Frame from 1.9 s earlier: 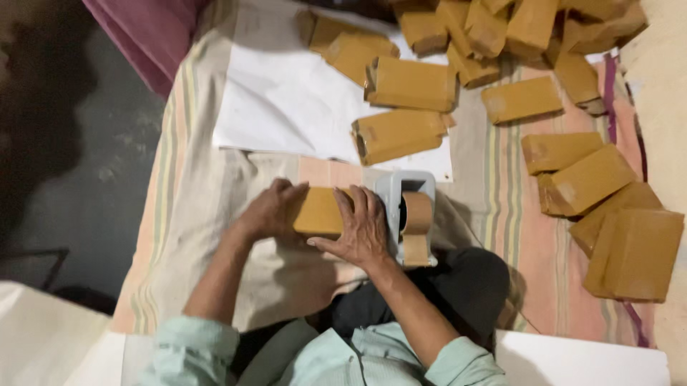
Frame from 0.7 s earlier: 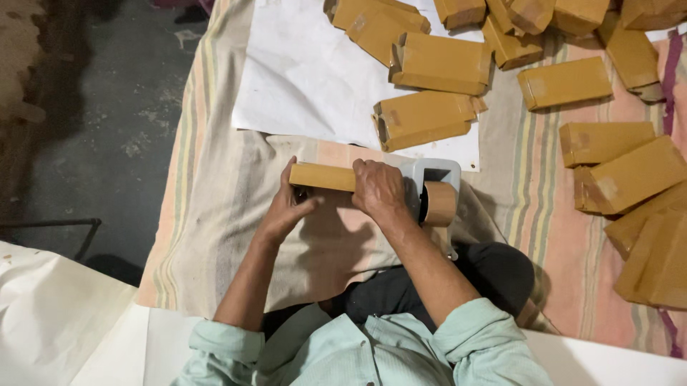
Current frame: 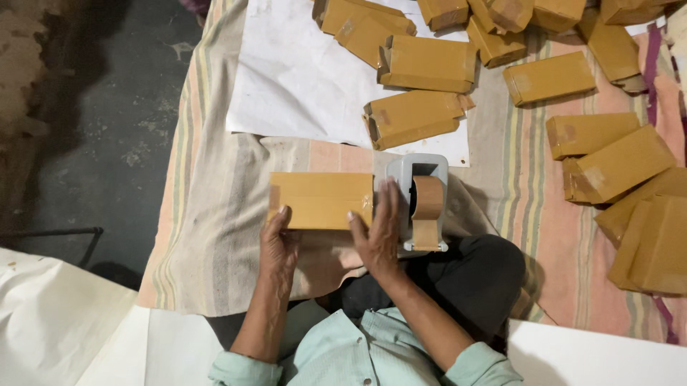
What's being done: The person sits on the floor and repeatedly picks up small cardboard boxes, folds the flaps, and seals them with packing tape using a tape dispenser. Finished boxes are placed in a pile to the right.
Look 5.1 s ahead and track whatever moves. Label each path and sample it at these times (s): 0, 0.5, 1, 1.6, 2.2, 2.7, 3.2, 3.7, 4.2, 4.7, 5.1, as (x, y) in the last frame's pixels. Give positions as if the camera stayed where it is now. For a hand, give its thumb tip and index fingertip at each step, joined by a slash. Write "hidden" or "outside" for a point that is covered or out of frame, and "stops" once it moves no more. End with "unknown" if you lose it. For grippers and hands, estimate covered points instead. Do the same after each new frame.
closed brown cardboard box: (321, 200) (328, 227) (331, 235) (323, 256) (548, 133) (541, 105) stops
brown cardboard box with end flaps: (414, 118) (414, 118) (414, 118) (414, 118) (414, 118) (414, 118) (411, 131) (398, 122) (418, 102) (292, 195) (272, 204)
left hand: (287, 209)/(288, 206) (281, 214)/(287, 220) (285, 219)/(290, 228) (275, 220)/(281, 222) (328, 245)/(333, 246) (317, 247)/(324, 252) (315, 254)/(321, 261) (320, 246)/(325, 252) (307, 229)/(324, 238) (297, 211)/(304, 206) (315, 234)/(337, 232)
right hand: (348, 215)/(377, 182) (366, 211)/(370, 199) (379, 211)/(382, 187) (374, 267)/(371, 241) (540, 154)/(537, 151) (458, 157)/(457, 154) (440, 138)/(456, 142) (445, 132)/(448, 133) (455, 154)/(464, 141) (348, 252)/(350, 241) (356, 231)/(352, 226)

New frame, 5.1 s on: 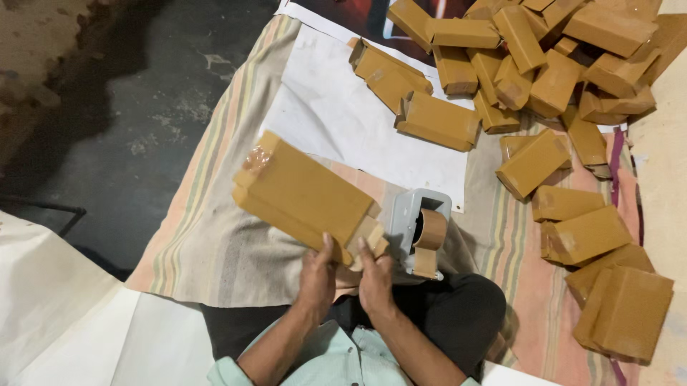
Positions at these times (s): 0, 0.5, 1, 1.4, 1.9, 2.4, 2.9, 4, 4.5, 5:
brown cardboard box with end flaps: (307, 197) (344, 266) (331, 269) (330, 282) (325, 291) (329, 290) (329, 295) (338, 294) (336, 291) (333, 247)
left hand: (327, 239)/(346, 243) (342, 226)/(323, 187) (316, 223)/(325, 210) (314, 219)/(322, 222) (322, 227)/(320, 214) (317, 216)/(332, 215) (322, 227)/(328, 245) (339, 246)/(339, 236) (343, 247)/(341, 236) (284, 206)/(284, 211)
right hand: (363, 244)/(358, 240) (374, 214)/(369, 211) (361, 232)/(359, 212) (360, 233)/(349, 229) (346, 236)/(347, 236) (348, 229)/(342, 227) (344, 241)/(341, 245) (350, 241)/(347, 243) (352, 240)/(346, 243) (382, 251)/(364, 240)

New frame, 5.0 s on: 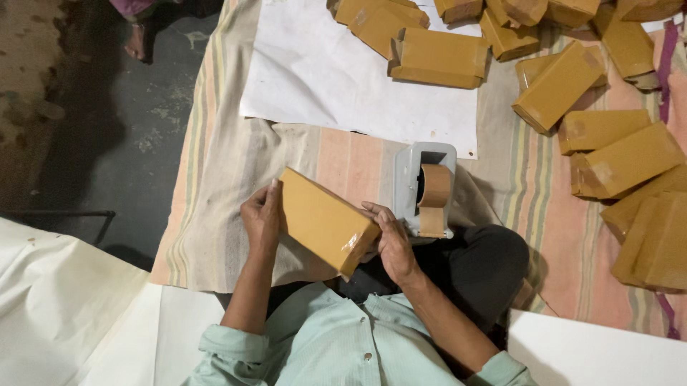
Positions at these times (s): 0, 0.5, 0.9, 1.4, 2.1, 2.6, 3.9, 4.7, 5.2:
brown cardboard box with end flaps: (325, 221) (343, 232) (343, 270) (350, 256) (355, 260) (357, 264) (342, 259) (336, 258) (336, 256)
strip of brown packing tape: hidden hidden hidden hidden hidden hidden (430, 228) (431, 253) (424, 263)
left hand: (275, 182)/(279, 186) (334, 222)/(301, 188) (350, 284)/(360, 207) (364, 240)/(329, 190) (355, 212)/(348, 199) (354, 215)/(341, 193) (385, 262)/(416, 223) (381, 255)/(415, 225) (381, 261)/(411, 226)
right hand: (384, 215)/(364, 205) (365, 242)/(367, 202) (373, 266)/(359, 266) (380, 204)/(373, 196) (383, 220)/(372, 196) (382, 221)/(370, 211) (427, 217)/(431, 225) (433, 248)/(430, 259) (426, 261)/(424, 273)

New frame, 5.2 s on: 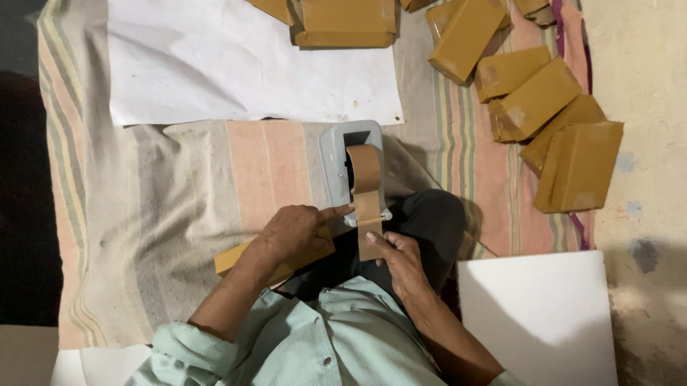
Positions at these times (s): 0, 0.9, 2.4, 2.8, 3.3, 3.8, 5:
brown cardboard box with end flaps: (276, 255) (282, 233) (285, 227) (289, 234) (293, 239) (291, 238) (290, 246)
strip of brown packing tape: (370, 238) (306, 234) (314, 259) (314, 252) (311, 251) (310, 251) (310, 259)
left hand: (326, 248)/(350, 205) (303, 243)/(244, 207) (280, 245)/(266, 187) (291, 259)/(262, 194) (287, 259)/(275, 214) (291, 260)/(273, 211) (292, 264)/(293, 238)
right hand: (372, 236)/(372, 248) (309, 229)/(307, 235) (315, 252)/(324, 262) (317, 241)/(316, 252) (305, 239)/(313, 251) (299, 247)/(307, 255) (304, 255)/(317, 262)

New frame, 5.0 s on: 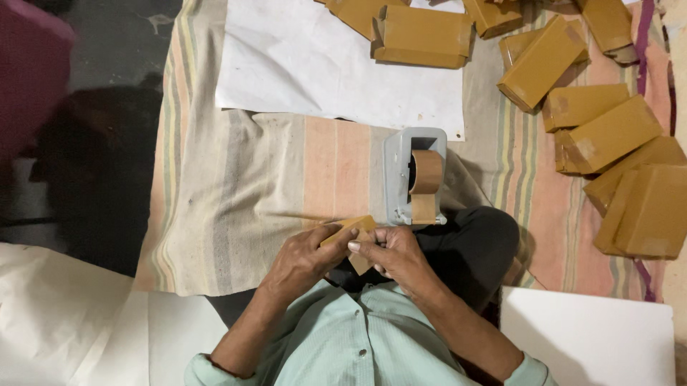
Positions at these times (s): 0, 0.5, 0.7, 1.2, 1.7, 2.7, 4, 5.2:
brown cardboard box with end flaps: (346, 234) (352, 229) (349, 226) (334, 229) (305, 223) (315, 203) (319, 203) (324, 239)
strip of brown packing tape: (361, 250) (354, 241) (351, 231) hidden hidden hidden hidden hidden
left hand: (344, 251)/(350, 226) (342, 251)/(350, 217) (345, 251)/(350, 213) (331, 236)/(344, 201) (296, 233)/(312, 193) (320, 150)/(316, 145) (338, 259)/(327, 186) (332, 207)/(340, 187)
right hand: (355, 245)/(365, 255) (351, 248)/(357, 250) (347, 240)/(350, 243) (348, 243)/(351, 242) (300, 217)/(308, 192) (331, 161)/(346, 138) (335, 205)/(342, 187) (363, 216)/(344, 207)

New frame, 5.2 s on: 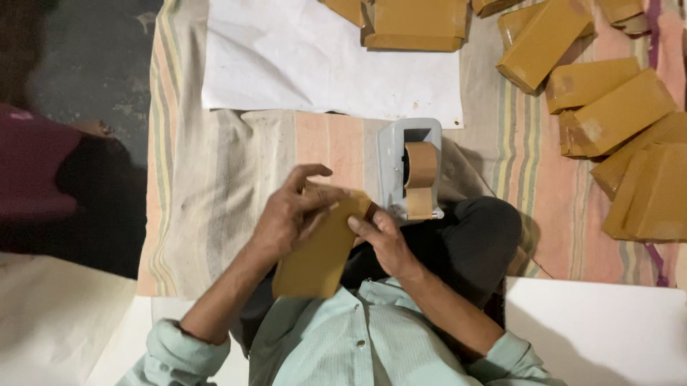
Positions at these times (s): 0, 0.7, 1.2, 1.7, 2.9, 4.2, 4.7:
brown cardboard box with end flaps: (322, 242) (330, 239) (330, 241) (331, 244) (345, 231) (322, 260) (312, 182)
left hand: (327, 211)/(335, 190) (339, 216)/(328, 178) (343, 228)/(335, 200) (334, 213)/(326, 183) (344, 246)/(335, 185) (342, 250)/(330, 193) (269, 177)/(251, 161)
right hand: (362, 216)/(343, 206) (356, 223)/(349, 209) (355, 225)/(348, 213) (356, 226)/(350, 213) (342, 237)/(349, 199) (349, 202)/(357, 213) (356, 159)/(358, 170)

